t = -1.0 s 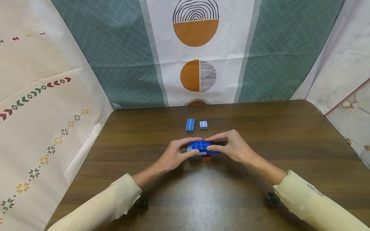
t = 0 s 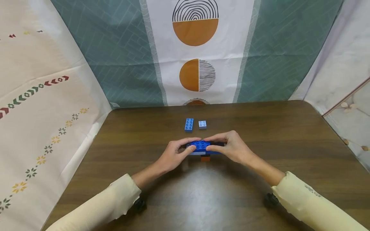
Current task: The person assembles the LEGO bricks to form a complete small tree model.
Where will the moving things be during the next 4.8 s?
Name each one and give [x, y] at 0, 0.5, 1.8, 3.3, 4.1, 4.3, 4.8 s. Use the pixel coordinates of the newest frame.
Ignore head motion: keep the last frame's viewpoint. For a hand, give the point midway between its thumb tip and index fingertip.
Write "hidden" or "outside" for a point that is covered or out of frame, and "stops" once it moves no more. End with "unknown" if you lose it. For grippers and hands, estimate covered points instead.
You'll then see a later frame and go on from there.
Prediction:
right hand: [204, 145] [204, 145] [217, 136] [216, 134] [213, 144] stops

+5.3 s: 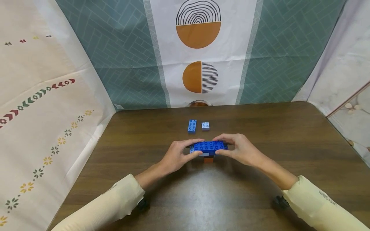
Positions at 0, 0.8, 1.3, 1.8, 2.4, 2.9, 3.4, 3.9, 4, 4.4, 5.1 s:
long medium blue brick: [192, 126] [192, 126] [193, 124] [192, 121] [198, 121] [203, 132] [208, 139] [209, 141] stops
left hand: [202, 147] [190, 124] [191, 123] [189, 122] [194, 124] [198, 134] [202, 141] [203, 144] stops

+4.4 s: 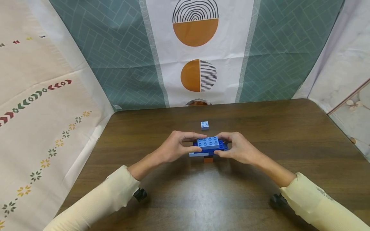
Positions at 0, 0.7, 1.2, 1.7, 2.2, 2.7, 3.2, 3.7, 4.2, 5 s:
right hand: [213, 148] [212, 148] [211, 140] [211, 142] [211, 142] [210, 143] [211, 143] [211, 143] [211, 142] [213, 125]

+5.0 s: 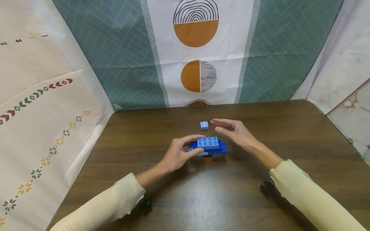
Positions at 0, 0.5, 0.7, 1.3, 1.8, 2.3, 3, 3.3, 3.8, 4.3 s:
small pale blue square brick: [204, 125] [204, 125] [204, 125] [204, 125] [206, 126] [209, 127] [211, 131] [213, 132] [211, 138] [209, 139]
right hand: [213, 125] [208, 122] [206, 122] [204, 124] [205, 125] [207, 126] [208, 130] [209, 131] [208, 137] [206, 138]

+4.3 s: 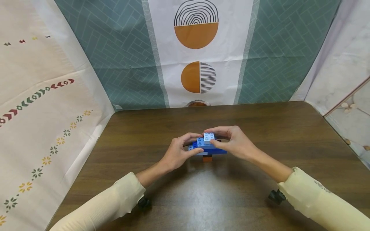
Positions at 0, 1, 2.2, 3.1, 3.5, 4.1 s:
left hand: [201, 144] [200, 145] [203, 139] [196, 146] [191, 149] [190, 149]
right hand: [206, 138] [204, 140] [208, 139] [217, 145] [222, 147] [223, 148]

